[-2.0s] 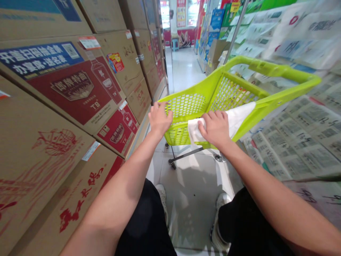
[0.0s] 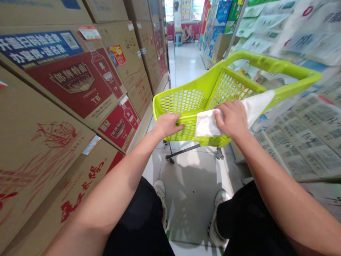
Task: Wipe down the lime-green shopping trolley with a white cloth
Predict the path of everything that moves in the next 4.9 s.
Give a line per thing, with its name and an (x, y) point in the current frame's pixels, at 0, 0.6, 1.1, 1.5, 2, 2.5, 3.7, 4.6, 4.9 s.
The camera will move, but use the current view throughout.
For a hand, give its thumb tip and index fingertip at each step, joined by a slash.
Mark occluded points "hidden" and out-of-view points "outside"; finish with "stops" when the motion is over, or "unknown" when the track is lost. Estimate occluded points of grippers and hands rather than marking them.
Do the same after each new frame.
lime-green shopping trolley: (210, 103) (210, 103) (211, 102) (209, 102) (210, 101) (213, 102) (211, 100) (237, 113) (236, 113)
white cloth: (234, 116) (243, 114) (222, 118) (217, 118) (245, 111) (225, 116) (221, 117) (264, 135) (254, 133)
left hand: (182, 125)/(178, 121) (180, 125)/(177, 122) (182, 124)/(177, 120) (184, 123)/(181, 119) (186, 123)/(181, 118) (195, 121)/(197, 114) (193, 112)/(181, 118) (216, 142)/(207, 139) (208, 139)/(200, 135)
right hand: (217, 112)/(215, 111) (220, 110)/(220, 108) (208, 115)/(205, 112) (196, 124)/(197, 113) (217, 113)/(219, 106) (226, 114)/(228, 100) (205, 117)/(207, 111) (239, 125)/(246, 129) (230, 123)/(238, 128)

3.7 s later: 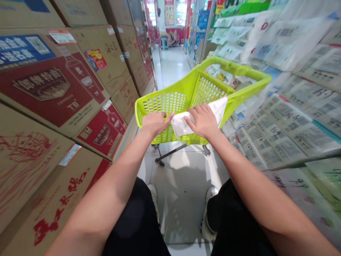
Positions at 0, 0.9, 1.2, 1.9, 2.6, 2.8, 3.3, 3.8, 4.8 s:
lime-green shopping trolley: (191, 102) (214, 113) (214, 114) (215, 116) (215, 114) (212, 111) (213, 113) (207, 112) (204, 107)
white cloth: (200, 117) (236, 132) (229, 131) (231, 132) (209, 132) (227, 128) (209, 131) (229, 125) (238, 119)
left hand: (174, 114)/(165, 120) (197, 142)/(190, 139) (190, 139)/(184, 135) (177, 131)/(170, 130) (179, 132)/(176, 130) (178, 130)/(172, 128) (180, 132)/(177, 130) (172, 128)/(165, 127) (172, 128)/(167, 126)
right hand: (185, 119)/(188, 112) (215, 124)/(223, 128) (207, 123)/(216, 127) (205, 130)/(217, 126) (187, 131)/(194, 127) (205, 125)/(210, 123) (187, 127)/(195, 126) (208, 122)/(210, 120) (216, 118)/(219, 117)

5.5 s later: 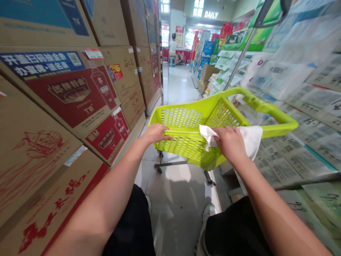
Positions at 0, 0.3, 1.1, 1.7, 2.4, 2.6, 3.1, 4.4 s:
white cloth: (233, 139) (223, 140) (225, 137) (237, 135) (224, 139) (243, 140) (228, 140) (241, 133)
left hand: (172, 138)/(167, 135) (179, 144)/(174, 139) (179, 141)/(175, 137) (172, 137)/(168, 134) (179, 140)/(175, 136) (175, 137)/(172, 134) (179, 141)/(175, 137) (173, 137)/(167, 135)
right hand: (216, 135)/(213, 132) (200, 137)/(206, 137) (206, 135)/(209, 134) (221, 132)/(220, 130) (205, 130)/(214, 136) (224, 126)/(230, 131) (212, 131)/(216, 136) (220, 134)/(222, 125)

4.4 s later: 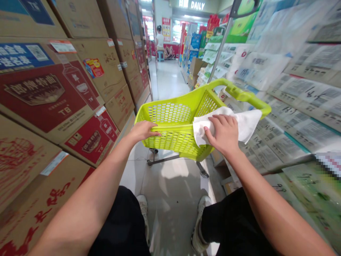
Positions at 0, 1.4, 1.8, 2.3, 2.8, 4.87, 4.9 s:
lime-green shopping trolley: (191, 119) (192, 121) (192, 117) (191, 116) (183, 115) hidden hidden
white cloth: (226, 126) (243, 126) (204, 130) (190, 137) (198, 126) (191, 141) (191, 141)
left hand: (161, 134)/(156, 132) (162, 136)/(157, 133) (164, 136)/(160, 132) (168, 139)/(169, 136) (150, 122)/(148, 112) unknown
right hand: (206, 128)/(209, 119) (231, 121)/(237, 111) (184, 139)/(192, 123) (171, 138)/(173, 132) (191, 133)/(186, 130) (180, 143)/(187, 142) (179, 144)/(187, 142)

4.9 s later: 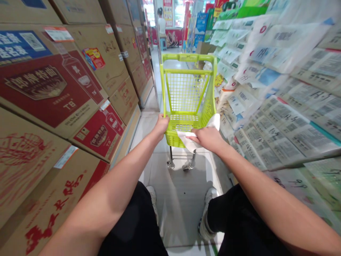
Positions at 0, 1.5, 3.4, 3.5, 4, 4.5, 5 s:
lime-green shopping trolley: hidden (188, 103) (187, 103) (186, 102) (182, 103) stops
white cloth: (199, 134) (198, 136) (210, 132) (216, 130) (223, 127) (222, 127) (228, 124)
right hand: (187, 137)/(195, 135) (184, 136)/(190, 134) (196, 135)/(201, 134) (202, 134)/(205, 132) (217, 130)/(218, 132) (210, 125)/(211, 122) (208, 121)/(205, 121)

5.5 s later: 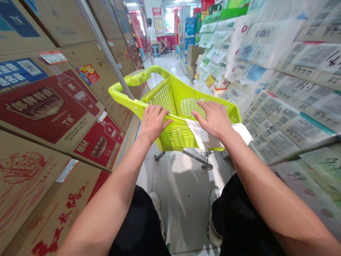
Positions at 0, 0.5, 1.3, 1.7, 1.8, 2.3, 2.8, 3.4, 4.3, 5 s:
white cloth: (217, 134) (219, 132) (201, 128) (208, 129) (206, 129) (217, 130) (191, 127) (203, 129) (194, 130) (215, 127)
left hand: (170, 120)/(169, 114) (175, 119)/(172, 114) (165, 113)/(162, 110) (168, 113)/(163, 116) (169, 113)/(164, 117) (169, 116)/(161, 117) (170, 118)/(164, 117) (174, 119)/(166, 117) (167, 115)/(164, 119) (165, 112)/(162, 117)
right hand: (193, 114)/(197, 106) (207, 125)/(208, 124) (195, 118)/(201, 122) (191, 118)/(195, 119) (185, 117)/(187, 118) (210, 116)/(214, 122) (178, 118)/(184, 120) (192, 119)/(194, 118) (180, 119)/(183, 123) (204, 115)/(207, 120)

